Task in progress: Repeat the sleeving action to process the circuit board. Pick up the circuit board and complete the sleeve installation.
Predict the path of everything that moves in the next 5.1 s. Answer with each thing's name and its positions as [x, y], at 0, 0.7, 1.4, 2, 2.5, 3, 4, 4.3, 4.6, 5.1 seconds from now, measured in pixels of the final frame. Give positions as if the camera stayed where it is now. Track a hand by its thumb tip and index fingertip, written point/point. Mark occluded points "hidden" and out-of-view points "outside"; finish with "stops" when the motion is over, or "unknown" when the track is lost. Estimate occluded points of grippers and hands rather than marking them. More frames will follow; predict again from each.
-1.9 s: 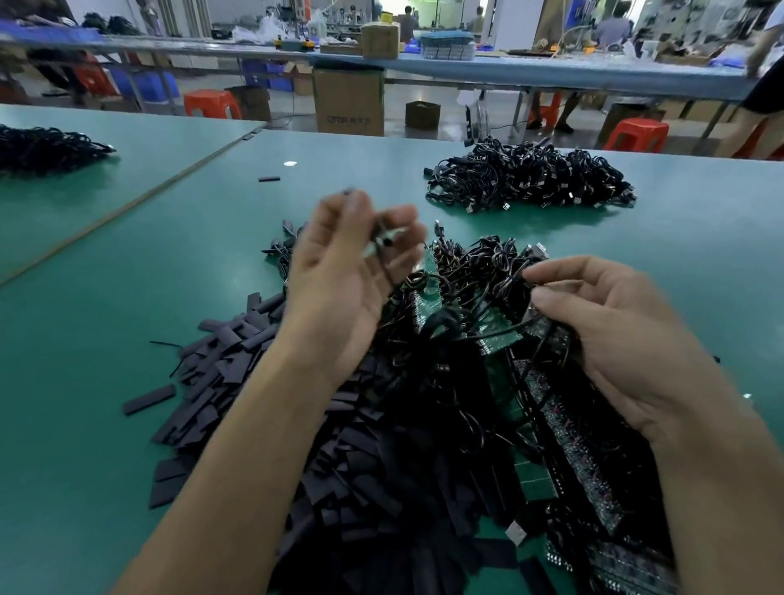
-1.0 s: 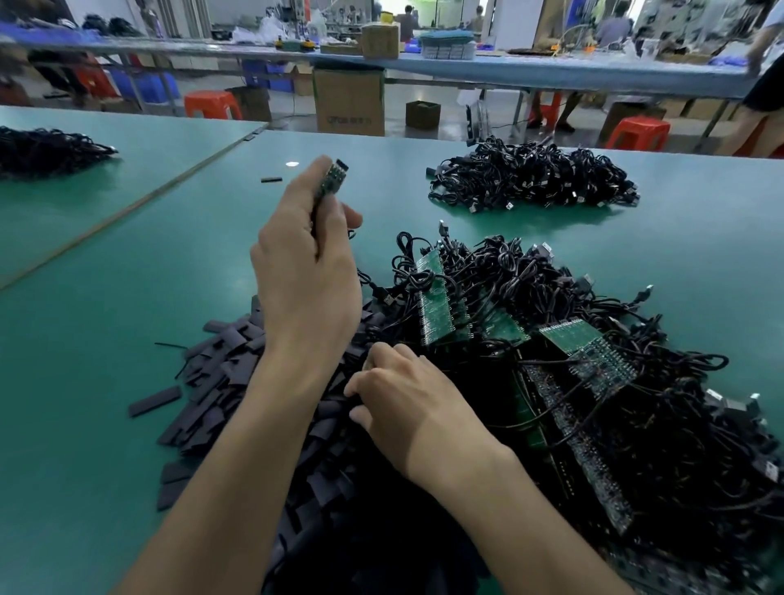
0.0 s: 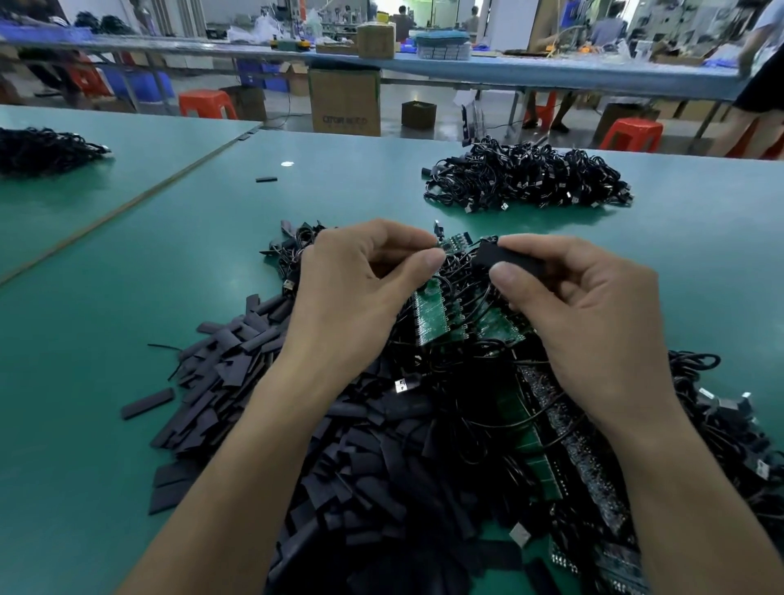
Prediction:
black USB cable with small circuit board: [441, 250] [469, 253] [468, 255] [467, 281] [470, 279] [467, 284] [470, 264] [488, 287] [429, 266] [330, 247]
black heat-shrink sleeve: [505, 259] [518, 254] [519, 258] [510, 281] [505, 282] [496, 286] [496, 246] [537, 243] [506, 206] hidden
left hand: [444, 252]/[443, 238] [467, 259]/[464, 248] [462, 260]/[461, 255] [462, 285]/[468, 271] [463, 278]/[450, 288] [454, 281]/[452, 305] [461, 273]/[474, 284] [497, 355]/[488, 314] [451, 299]/[445, 308] [324, 216]/[318, 245]
right hand: [488, 267]/[502, 235] [514, 252]/[519, 226] [508, 261]/[519, 223] [493, 290]/[492, 253] [490, 287]/[483, 264] [480, 290]/[480, 263] [515, 245]/[521, 206] [552, 229]/[563, 213] [570, 228]/[592, 196] [528, 327]/[513, 298]

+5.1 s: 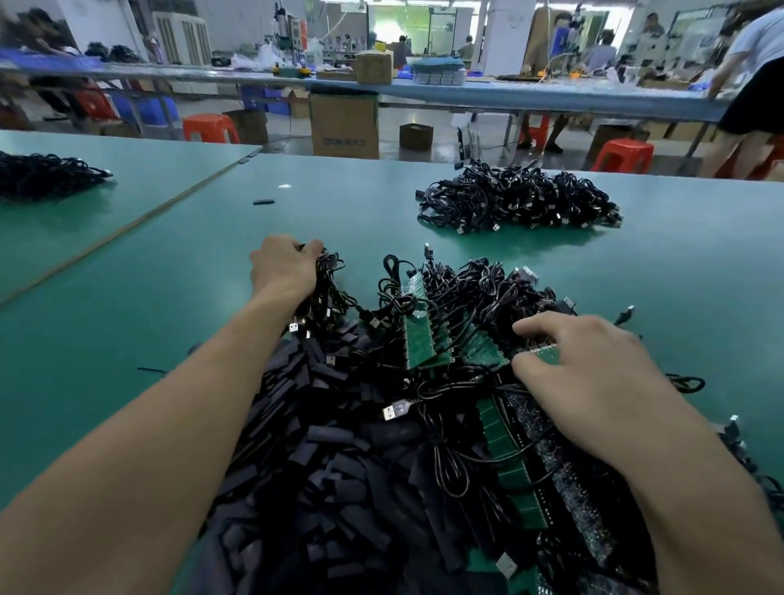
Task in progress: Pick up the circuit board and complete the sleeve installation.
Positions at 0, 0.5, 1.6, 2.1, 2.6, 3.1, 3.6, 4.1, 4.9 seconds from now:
black USB cable with small circuit board: hidden hidden [483, 352] [471, 330] [470, 331] [334, 209] [310, 224] [352, 230] [437, 281]
black heat-shrink sleeve: hidden hidden hidden hidden hidden hidden hidden [380, 362] [488, 281]
circuit board panel with attached cables: hidden [507, 348] [507, 328] [491, 312] [491, 315] [559, 336] [648, 561] [648, 561] hidden
left hand: [316, 240]/[309, 269] [492, 361]/[491, 356] [476, 352]/[462, 365] [486, 310]/[462, 324] [478, 317]/[474, 326] [336, 210]/[345, 221] [310, 230]/[321, 206] [346, 230]/[358, 223] [427, 281]/[441, 282]
right hand: [512, 352]/[497, 322] [508, 346]/[492, 340] [486, 315]/[502, 307] [486, 324]/[480, 304] [484, 326]/[469, 306] [545, 330]/[527, 312] [341, 410]/[344, 397] [379, 365]/[363, 364] [468, 282]/[480, 251]

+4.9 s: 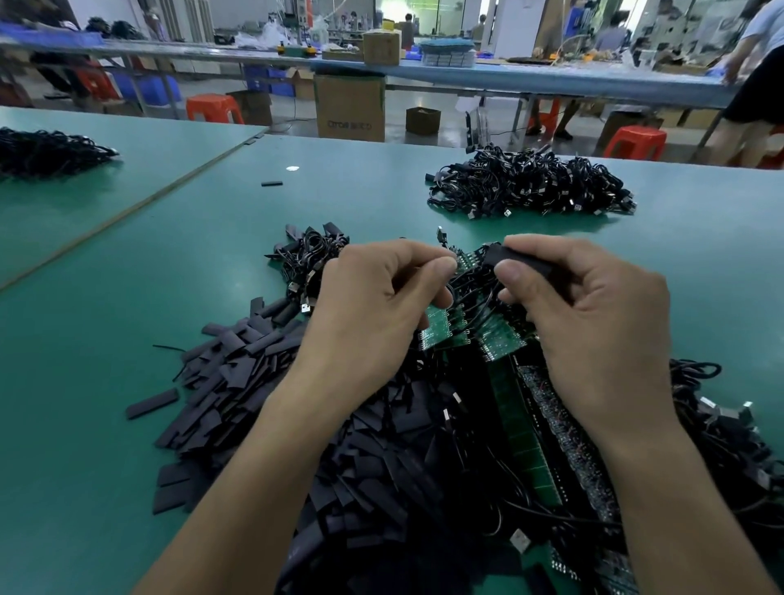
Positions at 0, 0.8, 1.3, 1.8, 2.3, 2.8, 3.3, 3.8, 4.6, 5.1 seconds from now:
black USB cable with small circuit board: [461, 260] [464, 264] [461, 285] [460, 294] [469, 281] [463, 287] [470, 273] [467, 277] [370, 240] [343, 238]
black heat-shrink sleeve: [514, 260] [510, 263] [502, 290] [500, 300] [496, 282] [486, 287] [497, 246] [494, 252] [419, 289] hidden
left hand: [450, 260]/[466, 261] [449, 259]/[467, 265] [446, 274]/[467, 284] [460, 294]/[446, 290] [458, 283]/[457, 305] [459, 293]/[459, 312] [469, 280]/[483, 300] [469, 281]/[476, 301] [399, 232]/[366, 202] [369, 231]/[347, 218]
right hand: [494, 261]/[508, 229] [490, 269]/[501, 227] [477, 301]/[477, 261] [473, 306]/[459, 282] [496, 281]/[494, 265] [478, 288]/[479, 260] [512, 241]/[521, 202] [499, 246]/[515, 209] [497, 265]/[505, 235] [470, 308]/[456, 309]

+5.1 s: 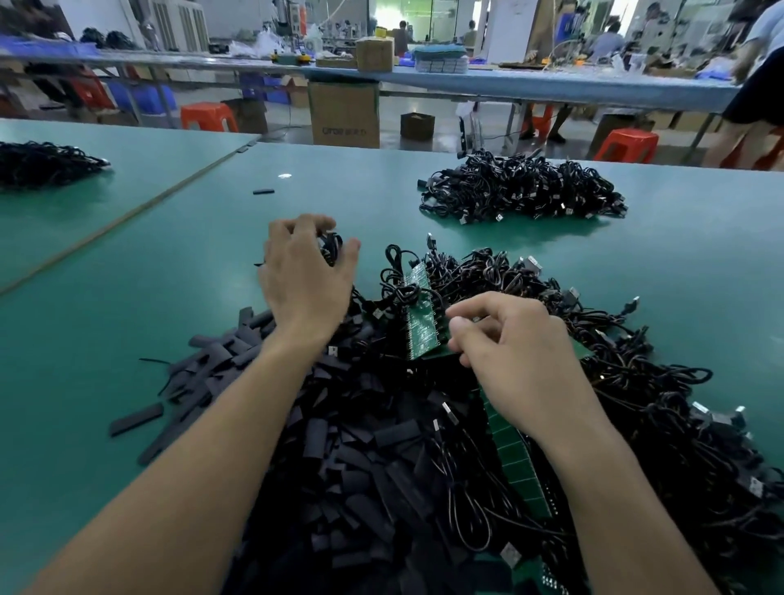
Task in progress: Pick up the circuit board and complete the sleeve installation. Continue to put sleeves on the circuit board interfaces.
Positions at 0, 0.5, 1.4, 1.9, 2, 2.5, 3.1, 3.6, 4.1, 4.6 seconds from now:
black USB cable with small circuit board: hidden hidden [470, 301] [476, 316] [478, 324] [466, 310] [302, 188] [316, 205] [371, 218] [429, 263]
circuit board panel with attached cables: hidden hidden [531, 280] [491, 295] [491, 289] [477, 293] [523, 286] [536, 333] [536, 333] hidden
left hand: [356, 239]/[334, 226] [529, 473]/[513, 455] [460, 292]/[448, 320] [496, 322]/[472, 310] [481, 297]/[465, 302] [469, 304]/[466, 318] [297, 190]/[308, 202] [300, 220]/[311, 190] [359, 221]/[359, 219] [421, 269]/[420, 255]
right hand: [457, 316]/[443, 318] [506, 281]/[489, 281] [530, 236]/[513, 263] [486, 279]/[501, 254] [481, 285]/[490, 261] [485, 291]/[478, 267] [520, 272]/[523, 274] [321, 403]/[332, 396] [367, 354]/[384, 356] [463, 282]/[479, 248]

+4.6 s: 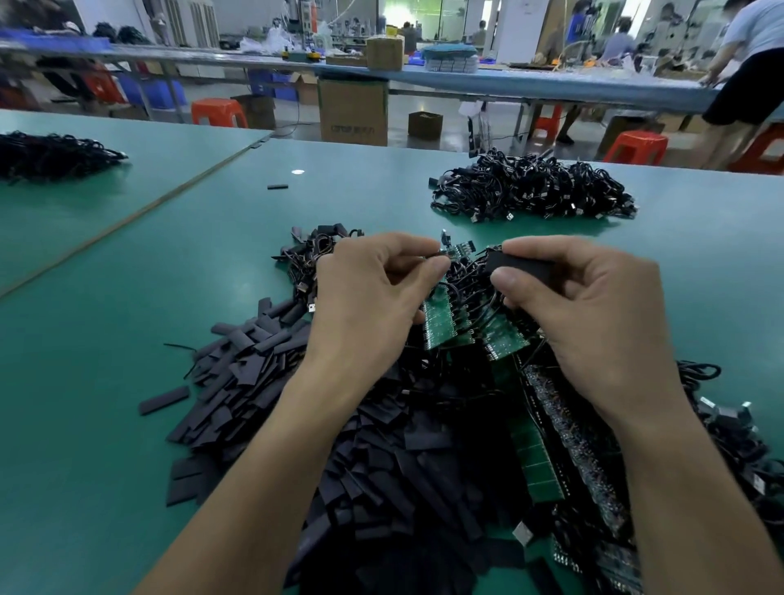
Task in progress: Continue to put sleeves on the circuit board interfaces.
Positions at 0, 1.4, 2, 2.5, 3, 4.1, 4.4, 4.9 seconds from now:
black USB cable with small circuit board: [451, 255] [477, 263] [482, 268] [485, 272] [480, 264] [484, 259] [485, 264] [483, 274]
black heat-shrink sleeve: [519, 266] [524, 263] [531, 273] [534, 278] [536, 267] [530, 263] [531, 269] [526, 277]
left hand: [444, 261]/[443, 248] [469, 270]/[462, 270] [462, 272]/[469, 265] [465, 272]/[474, 263] [468, 269]/[462, 269] [468, 269]/[468, 275] [472, 274]/[471, 279] [467, 281]/[466, 283]
right hand: [485, 273]/[503, 241] [498, 261]/[513, 226] [506, 280]/[515, 247] [513, 282]/[516, 260] [515, 268]/[526, 244] [508, 262]/[525, 226] [512, 268]/[520, 244] [502, 278]/[513, 245]

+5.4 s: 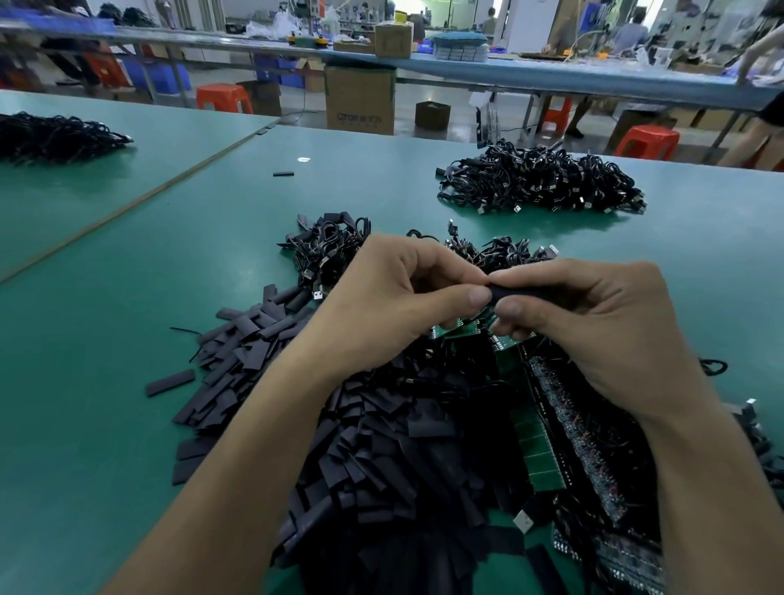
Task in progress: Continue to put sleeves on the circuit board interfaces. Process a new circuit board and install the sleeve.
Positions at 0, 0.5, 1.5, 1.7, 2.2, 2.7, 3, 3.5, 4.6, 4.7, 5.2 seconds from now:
black USB cable with small circuit board: [488, 292] [485, 270] [490, 255] [490, 256] [482, 305] [347, 213] hidden hidden hidden hidden hidden
black heat-shrink sleeve: [522, 296] [515, 271] [513, 230] [513, 229] [559, 219] [324, 187] hidden hidden hidden hidden hidden
circuit board panel with attached cables: hidden hidden hidden hidden hidden hidden hidden [562, 315] [530, 268] [521, 266] hidden
left hand: [478, 294]/[481, 286] [467, 272]/[462, 294] [483, 264]/[494, 275] [483, 267]/[494, 276] [499, 359]/[489, 358] [357, 216]/[340, 212] [406, 226]/[408, 217] [574, 381]/[546, 340] [463, 267]/[463, 278] [445, 257]/[447, 268] [437, 283]/[434, 287]
right hand: [502, 302]/[492, 270] [507, 273]/[507, 253] [520, 222]/[544, 188] [514, 224]/[542, 187] [556, 212]/[598, 172] [493, 289]/[480, 287] [520, 282]/[483, 279] [599, 268]/[562, 257] [514, 259]/[510, 270] [503, 266]/[504, 270] [438, 305]/[470, 299]

